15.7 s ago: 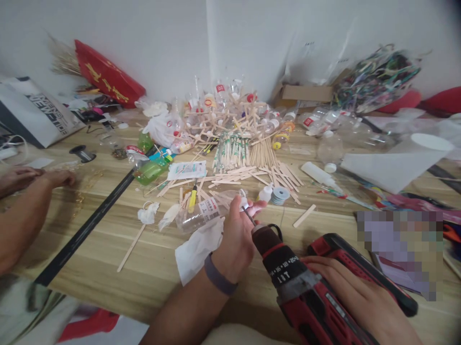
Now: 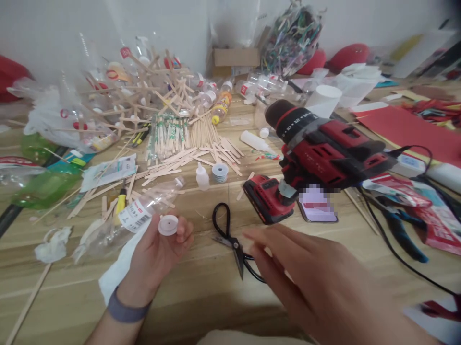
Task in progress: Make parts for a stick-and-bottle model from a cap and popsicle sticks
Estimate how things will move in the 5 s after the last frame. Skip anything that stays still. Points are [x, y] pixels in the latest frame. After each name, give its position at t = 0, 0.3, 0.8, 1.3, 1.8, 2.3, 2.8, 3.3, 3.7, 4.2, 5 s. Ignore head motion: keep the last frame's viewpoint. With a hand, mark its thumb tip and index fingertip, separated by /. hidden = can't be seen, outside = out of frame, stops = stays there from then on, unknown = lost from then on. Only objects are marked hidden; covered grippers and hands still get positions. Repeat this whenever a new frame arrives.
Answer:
white bottle cap: [168, 225] [163, 226] [154, 234] [175, 238] [174, 242] [173, 247] [172, 251] [186, 261] [189, 268] [191, 272] [188, 265]
black scissors: [234, 243] [230, 239] [215, 231] [228, 224] [230, 219] [232, 222] [223, 227] [192, 248] [192, 256] [192, 260] [200, 249]
white wet wipe sheet: [119, 271] [119, 271] [119, 271] [119, 271] [153, 245] [198, 258] [130, 267] stops
left hand: [166, 216]/[174, 219] [160, 216]/[173, 216] [147, 211]/[166, 232] [175, 222]/[184, 234] [162, 281]/[164, 270] [194, 300]/[199, 286] [171, 235]/[177, 258] [192, 233]/[186, 260] [194, 238]/[185, 268] [198, 240]/[191, 271] [199, 237]/[195, 257]
right hand: [254, 252]/[252, 242] [236, 244]/[238, 243] [209, 230]/[214, 224] [220, 227]/[226, 229] [222, 220]/[229, 221] [224, 222]/[228, 221] [208, 235]/[215, 234] [187, 252]/[211, 249] [195, 248]/[212, 253] [190, 257]/[212, 254] [202, 246]/[202, 246]

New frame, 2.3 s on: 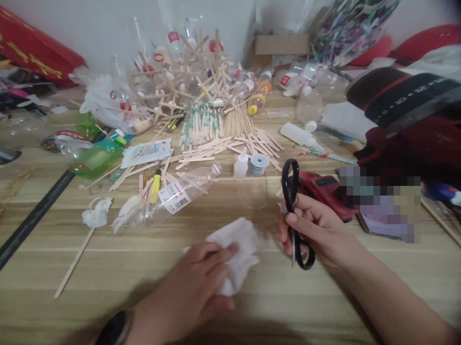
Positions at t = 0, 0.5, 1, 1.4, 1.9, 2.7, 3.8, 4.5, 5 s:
white bottle cap: [216, 233] [214, 238] [230, 251] [233, 260] [235, 264] [233, 255] [228, 247] [226, 242] [227, 246]
black scissors: [295, 216] [284, 219] [241, 238] [239, 247] [241, 251] [243, 242] stops
white wet wipe sheet: [234, 251] [166, 247] stops
left hand: [232, 296]/[236, 281] [213, 220]/[221, 246] [236, 222]/[229, 250] [237, 228]/[227, 259] [241, 231]/[235, 263] [245, 228]/[239, 248] [237, 221]/[231, 239] [233, 222]/[220, 240] [222, 222]/[226, 238]
right hand: [282, 215]/[281, 216] [263, 227]/[267, 227] [239, 241]/[257, 243] [244, 238]/[259, 248] [241, 247]/[259, 249] [244, 238]/[243, 238] [241, 242]/[242, 243] [242, 238]/[243, 246] [233, 243]/[239, 256]

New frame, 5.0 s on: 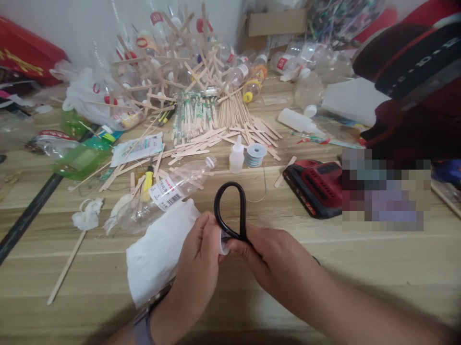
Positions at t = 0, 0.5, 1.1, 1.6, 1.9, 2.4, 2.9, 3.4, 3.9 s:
white bottle cap: [223, 243] [224, 242] [225, 240] [227, 241] [228, 239] [233, 230] stops
black scissors: [241, 236] [240, 237] [244, 241] [244, 237] [248, 240] [250, 227] [253, 228] [257, 232] [252, 225]
right hand: [230, 240]/[237, 252] [245, 231]/[243, 243] [231, 245]/[244, 272] [242, 244]/[244, 248] [238, 245]/[247, 265] [255, 226]/[254, 238] [248, 232]/[251, 243] [244, 238]/[255, 261] [236, 233]/[251, 254]

